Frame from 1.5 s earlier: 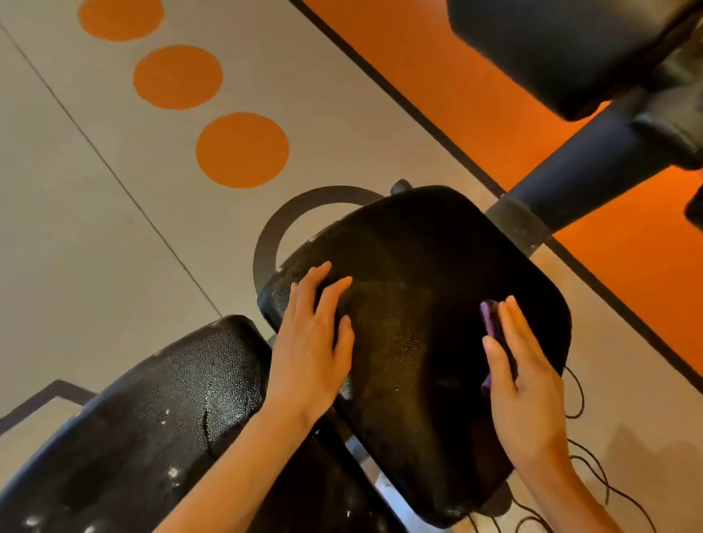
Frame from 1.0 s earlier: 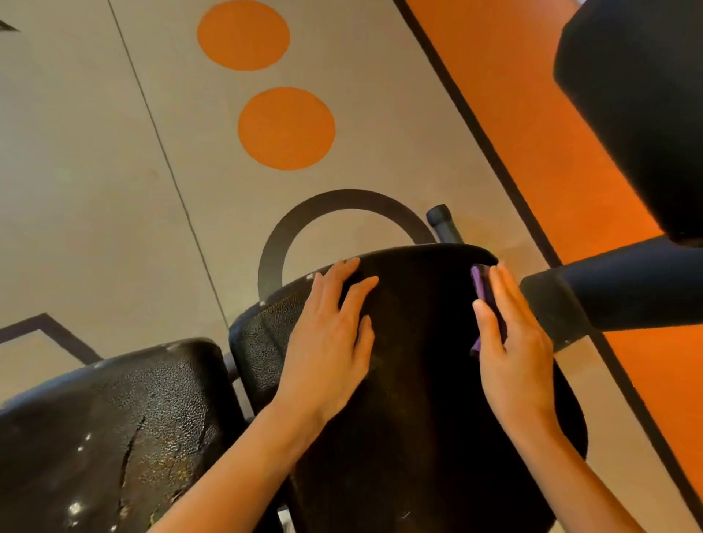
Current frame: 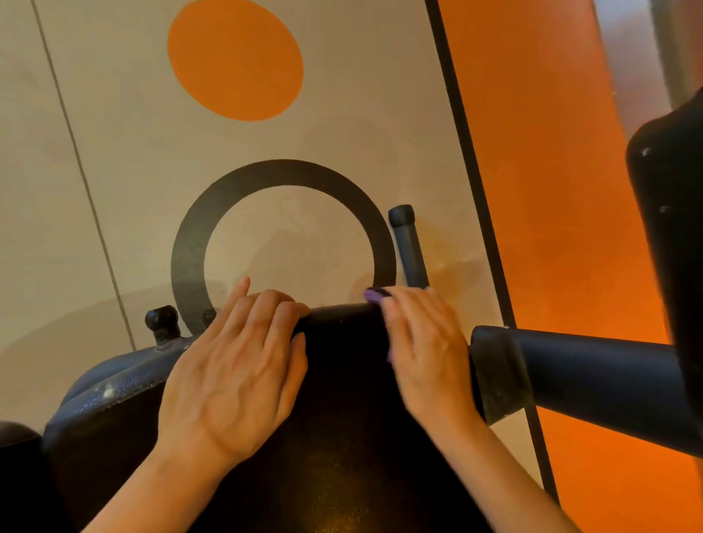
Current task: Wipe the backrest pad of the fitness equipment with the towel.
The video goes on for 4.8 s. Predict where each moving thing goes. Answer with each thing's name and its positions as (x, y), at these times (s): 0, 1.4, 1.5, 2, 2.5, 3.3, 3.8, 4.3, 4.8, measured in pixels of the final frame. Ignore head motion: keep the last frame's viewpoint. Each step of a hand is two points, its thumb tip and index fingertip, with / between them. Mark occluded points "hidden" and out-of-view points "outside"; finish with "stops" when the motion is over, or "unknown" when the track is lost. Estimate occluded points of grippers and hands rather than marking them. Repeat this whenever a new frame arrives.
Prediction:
purple towel with black edge: (384, 301) (355, 306) (344, 308) (358, 325) (322, 325) (204, 348) (186, 387) (209, 370) (87, 388)
left hand: (295, 335)/(286, 319) (300, 333)/(295, 303) (288, 336)/(283, 295) (125, 361)/(135, 357) (124, 358)/(142, 362) (122, 365)/(136, 368) (80, 383)/(94, 356) outside outside
right hand: (396, 294)/(375, 305) (363, 302)/(347, 298) (354, 308)/(339, 297) (366, 306)/(349, 303) (329, 302)/(311, 312) (190, 366)/(186, 321) (179, 388)/(166, 332) (198, 354)/(195, 322) (68, 387)/(89, 394)

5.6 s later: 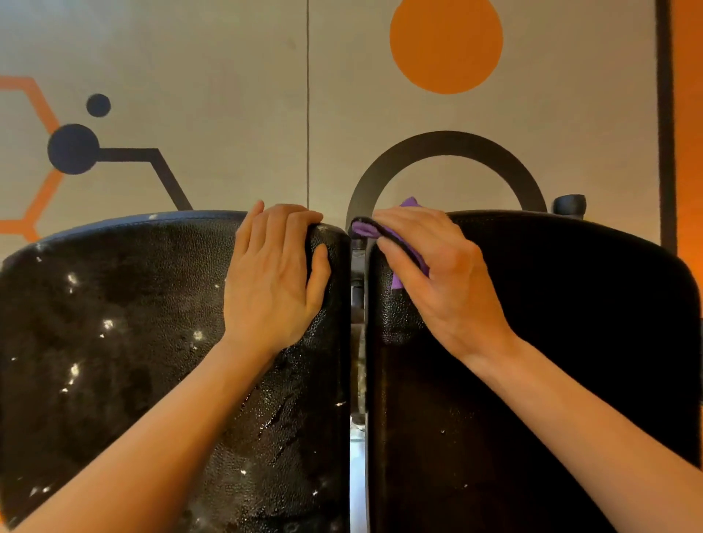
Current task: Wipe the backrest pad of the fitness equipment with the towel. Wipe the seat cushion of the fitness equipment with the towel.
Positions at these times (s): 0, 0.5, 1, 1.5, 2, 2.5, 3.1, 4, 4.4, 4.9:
purple towel with black edge: (395, 242) (347, 297) (336, 252) (339, 289) (333, 406) (329, 463) (326, 496) (333, 443) (330, 524) (299, 518)
left hand: (320, 243)/(310, 223) (284, 301)/(285, 245) (277, 311)/(273, 256) (274, 309)/(273, 257) (273, 307)/(271, 257) (275, 310)/(275, 259) (250, 408)/(254, 347) (239, 422)/(242, 368) (239, 423)/(239, 369) (175, 427)/(203, 380)
right hand: (385, 240)/(377, 214) (339, 289)/(352, 254) (324, 255)/(353, 221) (327, 299)/(361, 269) (322, 411)/(361, 376) (326, 475)/(358, 426) (318, 503)/(354, 453) (329, 461)/(358, 421) outside/(354, 504) (301, 528)/(345, 495)

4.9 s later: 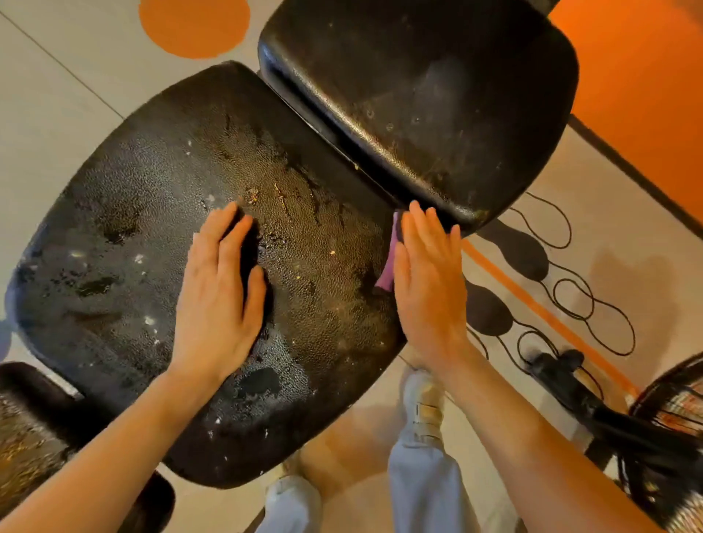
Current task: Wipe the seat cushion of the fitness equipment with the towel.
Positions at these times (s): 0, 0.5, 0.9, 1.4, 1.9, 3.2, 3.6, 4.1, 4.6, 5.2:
purple towel with black edge: (398, 253) (390, 270) (389, 284) (327, 313) (357, 215) (239, 250) (219, 248) (236, 127) (167, 126) (228, 79)
left hand: (258, 265)/(244, 217) (242, 278)/(228, 230) (242, 277)/(230, 228) (242, 279)/(231, 229) (242, 277)/(231, 227) (146, 257)/(128, 209) stops
right hand: (401, 241)/(408, 214) (380, 279)/(408, 240) (367, 286)/(397, 248) (309, 327)/(308, 282) (337, 216)/(363, 182) (211, 275)/(222, 220) (194, 278)/(193, 226) (217, 126)/(243, 85) (146, 140)/(145, 93) (224, 66)/(223, 55)

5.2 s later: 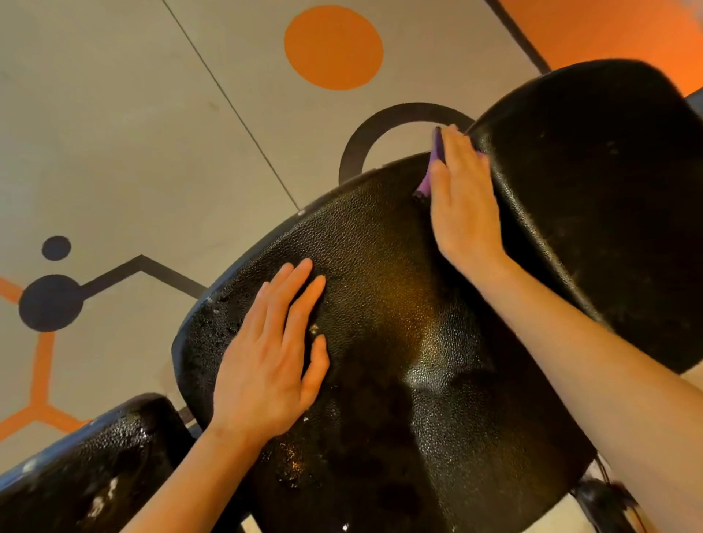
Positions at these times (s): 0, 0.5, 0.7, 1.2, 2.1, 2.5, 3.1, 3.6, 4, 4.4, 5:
purple towel with black edge: (439, 170) (407, 309) (342, 204) (342, 267) (384, 384) (413, 384) (310, 303) (281, 274) (238, 313) (182, 344) (257, 467)
left hand: (322, 330)/(315, 273) (273, 352)/(239, 297) (276, 353)/(241, 299) (276, 353)/(242, 298) (274, 354)/(240, 299) (273, 353)/(236, 301) (209, 401)/(171, 337) (211, 404)/(175, 344) (207, 403)/(169, 344) (162, 464)/(129, 398) (165, 458)/(129, 396)
right hand: (447, 163)/(438, 145) (390, 332)/(376, 278) (324, 224)/(319, 173) (336, 299)/(311, 251) (362, 416)/(338, 363) (391, 404)/(380, 347) (293, 329)/(278, 274) (254, 286)/(264, 229) (219, 340)/(209, 282) (172, 375)/(150, 318) (242, 499)/(216, 446)

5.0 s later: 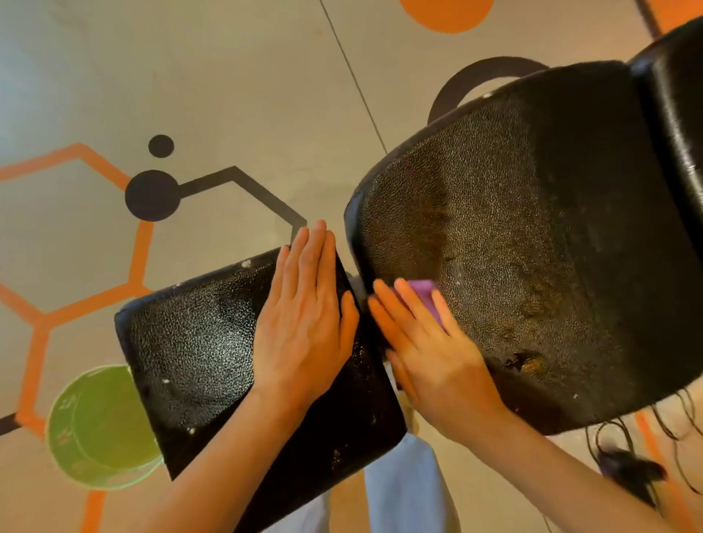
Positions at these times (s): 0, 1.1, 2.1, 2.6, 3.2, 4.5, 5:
purple towel with black edge: (411, 314) (511, 251) (544, 331) (612, 322) (627, 334) (537, 428) (561, 425)
left hand: (344, 287)/(321, 230) (401, 334)/(378, 265) (409, 344)/(380, 269) (424, 365)/(427, 305) (438, 379)/(432, 307) (505, 387)/(554, 355) (518, 387)/(558, 356)
right hand: (391, 340)/(378, 291) (488, 249)/(528, 211) (516, 335)/(539, 291) (597, 316)/(644, 284) (599, 330)/(639, 296) (530, 417)/(579, 420) (564, 429)/(599, 438)

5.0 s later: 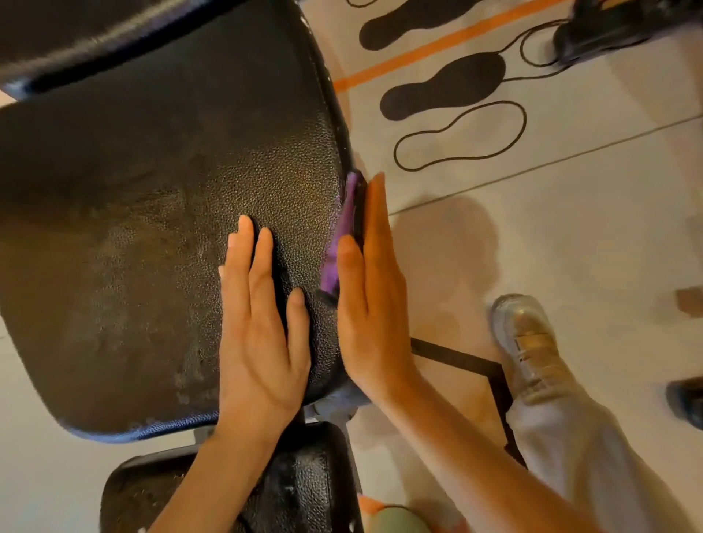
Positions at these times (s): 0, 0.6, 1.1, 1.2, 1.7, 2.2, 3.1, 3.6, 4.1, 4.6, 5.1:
purple towel with black edge: (345, 236) (345, 293) (348, 136) (346, 132) (341, 183) (312, 57) (294, 30) (322, 95) (215, 7) outside outside
left hand: (291, 286)/(261, 229) (291, 287)/(264, 229) (278, 213)/(252, 158) (265, 146)/(238, 94) (263, 97)/(251, 51) (266, 98)/(254, 56) (264, 102)/(254, 59) (262, 100)/(251, 62) (113, 157)/(87, 123) (29, 261)/(7, 243) outside
right hand: (342, 240)/(375, 182) (336, 297)/(336, 243) (346, 122)/(315, 136) (345, 127)/(314, 111) (335, 190)/(340, 126) (309, 45)/(285, 43) (285, 13)/(283, 0) (310, 100)/(313, 51) outside outside outside

